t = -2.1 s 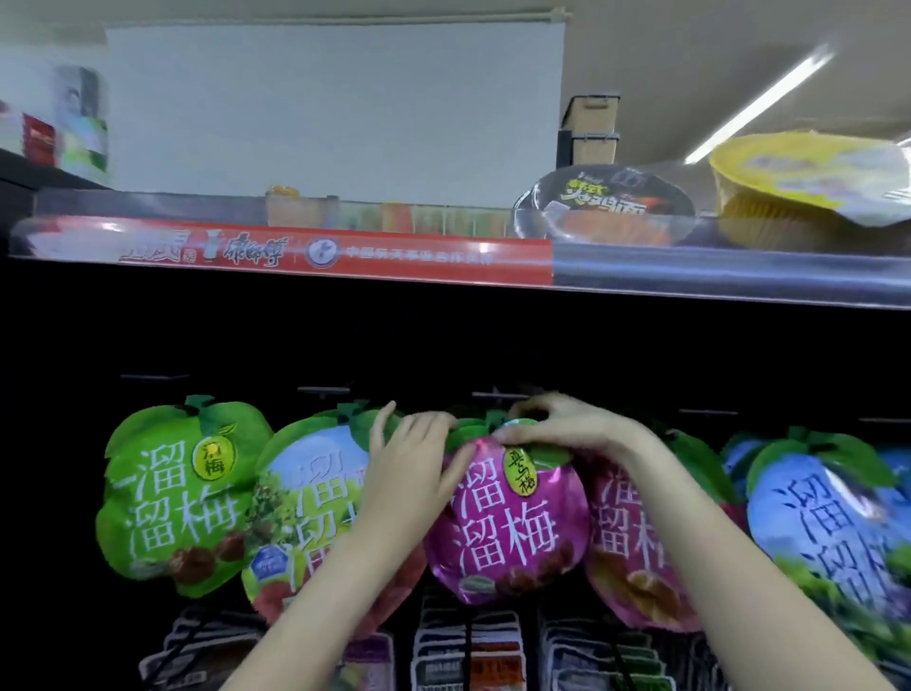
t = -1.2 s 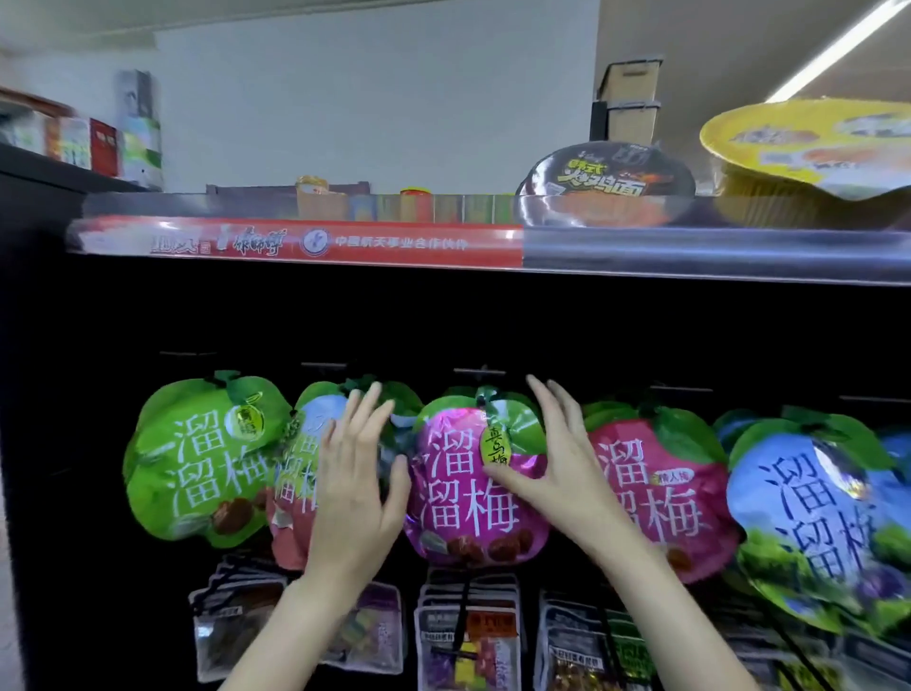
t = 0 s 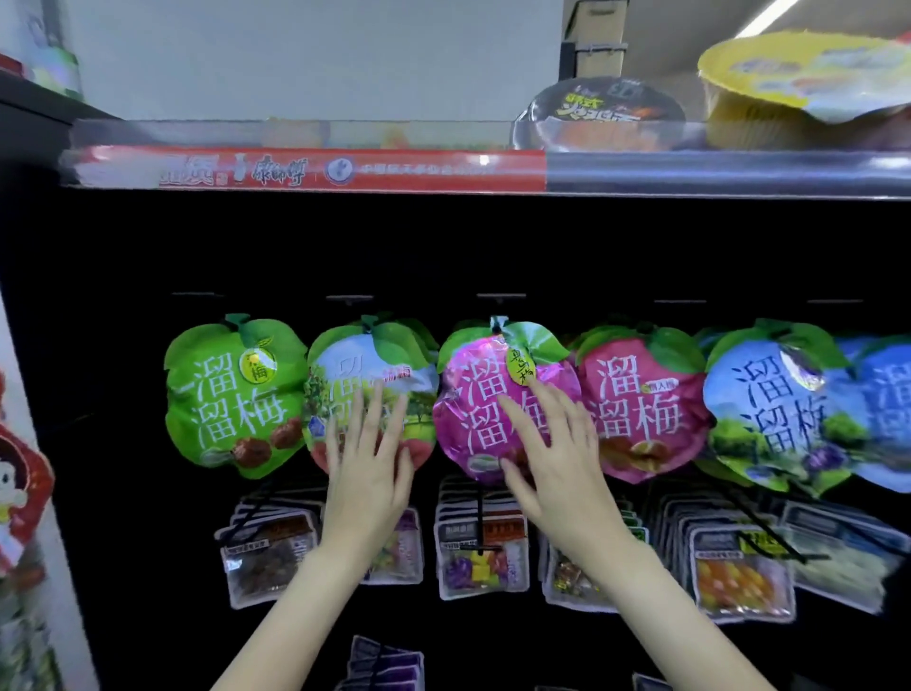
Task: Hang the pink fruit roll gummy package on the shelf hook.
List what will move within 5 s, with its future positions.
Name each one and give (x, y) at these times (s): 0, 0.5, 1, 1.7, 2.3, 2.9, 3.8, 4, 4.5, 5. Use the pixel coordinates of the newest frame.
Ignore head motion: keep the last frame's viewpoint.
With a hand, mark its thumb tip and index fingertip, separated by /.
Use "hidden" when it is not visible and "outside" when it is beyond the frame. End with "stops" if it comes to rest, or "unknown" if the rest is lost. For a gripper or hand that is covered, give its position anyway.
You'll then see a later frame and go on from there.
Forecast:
magenta plum pouch: (505, 402) (484, 404) stops
pink plum pouch: (641, 403) (625, 406) (624, 409) (617, 418) (631, 426) (629, 405) (644, 401) (639, 410) stops
light blue prune pouch with purple fruit picture: (783, 407) (783, 407) (783, 407) (783, 407) (783, 407) (783, 407) (757, 407) (744, 407) (778, 413) (791, 410)
left hand: (405, 446)/(400, 390) (619, 361)/(597, 323) (606, 337)/(603, 331) (603, 346)/(597, 352) (604, 353)/(610, 352) (661, 448)/(640, 387) (735, 430)/(719, 365) (775, 419)/(742, 356) (790, 402)/(726, 347) (824, 425)/(724, 373)
right hand: (503, 457)/(504, 394) (637, 344)/(635, 319) (642, 351)/(635, 347) (643, 323)/(625, 336) (675, 326)/(648, 328) (670, 417)/(682, 352) (797, 344)/(825, 301) (782, 344)/(773, 329) (834, 321)/(809, 316) (827, 410)/(857, 343)

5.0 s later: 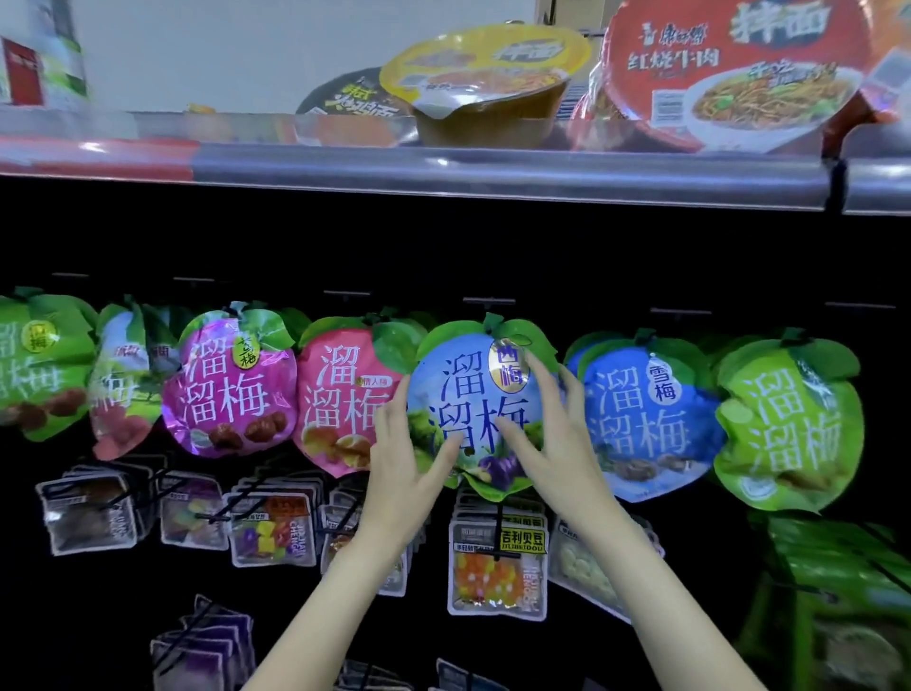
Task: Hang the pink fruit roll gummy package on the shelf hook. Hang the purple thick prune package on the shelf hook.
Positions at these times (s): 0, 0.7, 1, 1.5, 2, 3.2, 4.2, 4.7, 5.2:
blue snow plum pouch: (643, 416) (643, 416) (643, 416) (614, 408) (638, 431) (601, 419) (631, 413) (634, 421) (634, 421)
left hand: (472, 423)/(413, 367) (438, 473)/(400, 390) (432, 461)/(387, 387) (606, 399)/(584, 353) (599, 390)/(580, 342) (685, 387)/(702, 351) (695, 454)/(684, 401) (597, 622)/(589, 559) (582, 591)/(577, 526)
right hand: (497, 409)/(527, 344) (517, 478)/(540, 409) (562, 463)/(588, 400) (635, 350)/(630, 331) (668, 352)/(654, 331) (801, 357)/(791, 356) (854, 395)/(887, 352) (762, 634)/(749, 581) (635, 544)/(617, 528)

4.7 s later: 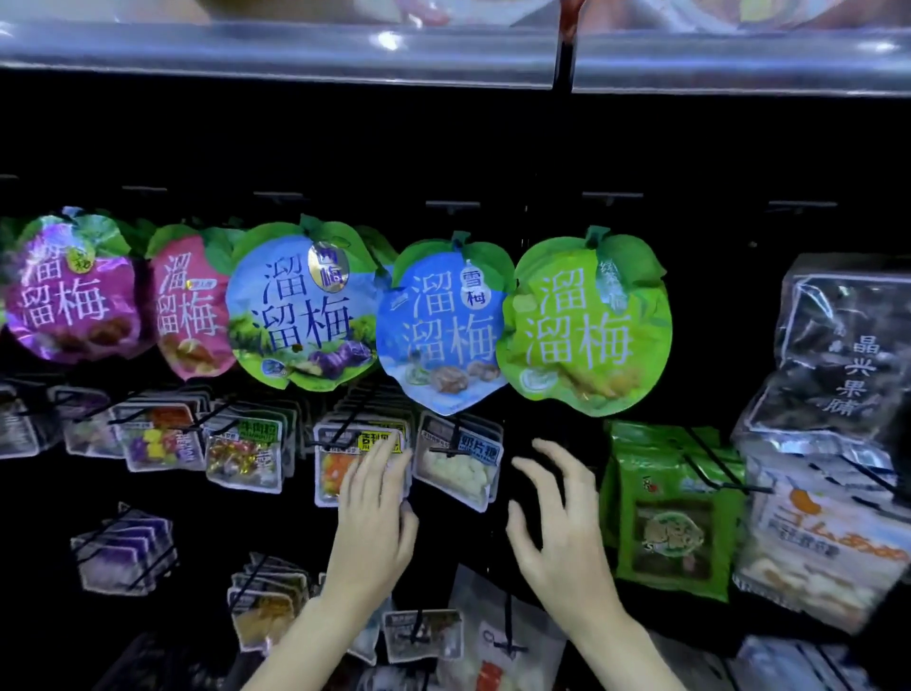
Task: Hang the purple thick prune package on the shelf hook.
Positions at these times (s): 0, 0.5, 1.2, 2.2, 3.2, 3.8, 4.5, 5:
white milk candy packs: (458, 462) (454, 461) (457, 479) (459, 475) (426, 463) stops
jelly bean packs with yellow label: (349, 463) (349, 463) (349, 463) (349, 463) (352, 466) (355, 478) (353, 481) (361, 473)
left hand: (405, 499)/(411, 449) (417, 480)/(421, 426) (432, 447)/(436, 430) (427, 451)/(432, 438) (316, 453)/(327, 415) (344, 447)/(348, 401) (347, 463)/(354, 409) (354, 475)/(365, 407)
right hand: (515, 496)/(517, 456) (485, 445)/(476, 433) (501, 421)/(485, 431) (486, 459)/(478, 445) (381, 470)/(383, 423) (360, 452)/(376, 420) (350, 466)/(375, 413) (346, 467)/(382, 421)

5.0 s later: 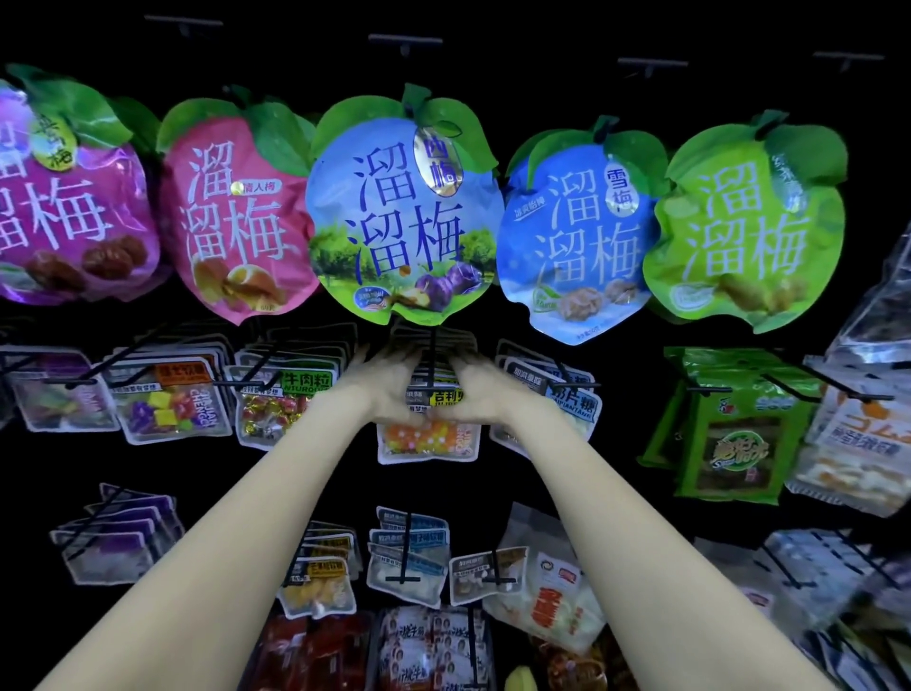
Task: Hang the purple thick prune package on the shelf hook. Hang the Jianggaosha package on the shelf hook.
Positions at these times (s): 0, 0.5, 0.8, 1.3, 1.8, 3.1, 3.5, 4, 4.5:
left hand: (432, 423)/(424, 348) (436, 420)/(420, 349) (432, 430)/(413, 355) (420, 410)/(413, 355) (414, 367)/(405, 366) (397, 408)/(390, 364) (400, 406)/(402, 363) (405, 420)/(409, 386) (403, 411)/(405, 379)
right hand: (424, 415)/(446, 362) (428, 407)/(449, 366) (433, 413)/(447, 356) (443, 406)/(451, 355) (443, 353)/(438, 343) (473, 423)/(461, 368) (466, 412)/(456, 383) (465, 415)/(453, 373) (473, 412)/(454, 363)

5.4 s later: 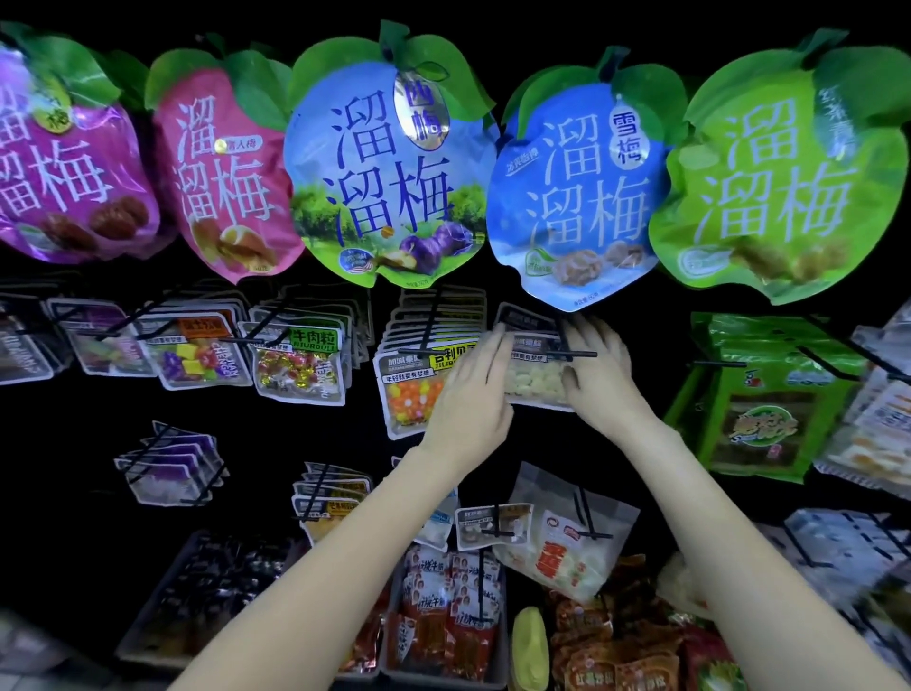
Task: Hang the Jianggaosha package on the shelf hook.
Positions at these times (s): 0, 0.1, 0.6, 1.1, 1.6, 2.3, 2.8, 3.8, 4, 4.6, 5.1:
beef cube packs with green label: (300, 362) (300, 362) (296, 362) (309, 374) (300, 381) (301, 377) (306, 378) (297, 375) (297, 372) (302, 373) (312, 368)
left hand: (497, 398)/(508, 338) (476, 422)/(498, 369) (240, 372)/(240, 337) (260, 368)/(262, 311) (243, 359)/(258, 308) (253, 356)/(272, 300) (248, 351)/(278, 312) (250, 388)/(242, 328) (253, 385)/(239, 328) (261, 374)/(242, 306) (111, 376)/(105, 326)
right hand: (575, 371)/(564, 318) (594, 386)/(599, 329) (308, 368)/(311, 317) (294, 361)/(303, 311) (289, 365)/(293, 320) (274, 362)/(292, 306) (277, 360)/(296, 307) (295, 383)/(296, 329) (295, 380)/(296, 331) (297, 376)/(309, 323) (168, 384)/(162, 330)

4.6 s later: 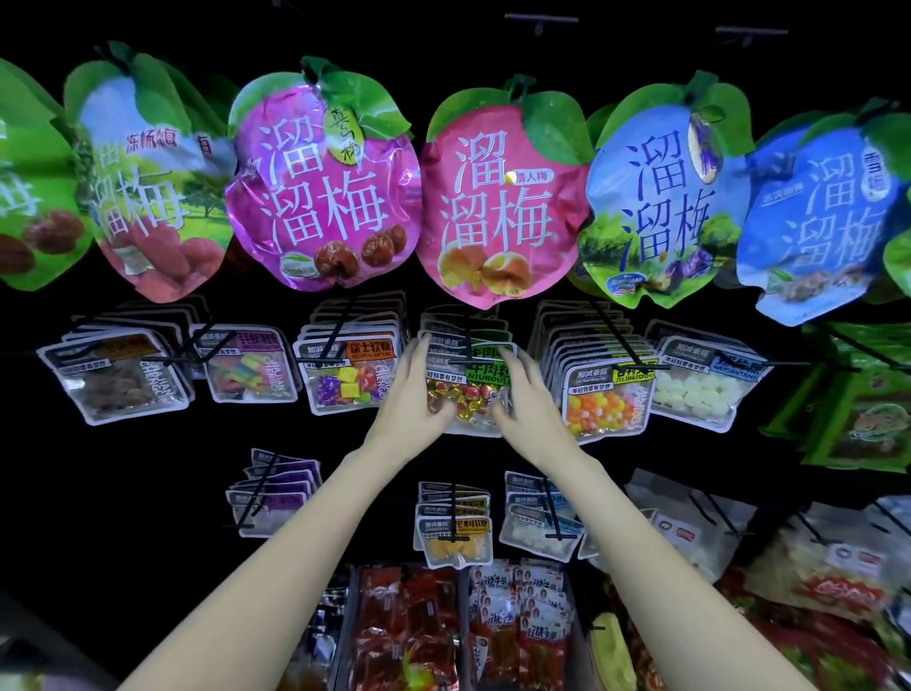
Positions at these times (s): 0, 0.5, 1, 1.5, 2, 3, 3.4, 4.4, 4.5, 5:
colorful square candy packs with orange label: (347, 373) (349, 373) (355, 390) (353, 386) (353, 389) (341, 384) (342, 385) (325, 388) (322, 387) (302, 376)
left hand: (452, 395)/(427, 328) (302, 403)/(292, 352) (308, 374)/(320, 322) (309, 378)/(322, 325) (318, 369)/(327, 325) (314, 385)/(326, 336) (326, 375)/(330, 325) (308, 376)/(317, 327) (301, 379)/(311, 331) (221, 410)/(234, 361)
right hand: (491, 395)/(495, 343) (382, 409)/(373, 354) (357, 381)/(358, 334) (356, 373)/(356, 330) (359, 371)/(359, 337) (359, 380)/(351, 333) (354, 376)/(357, 331) (358, 389)/(352, 345) (360, 392)/(353, 347) (269, 399)/(250, 353)

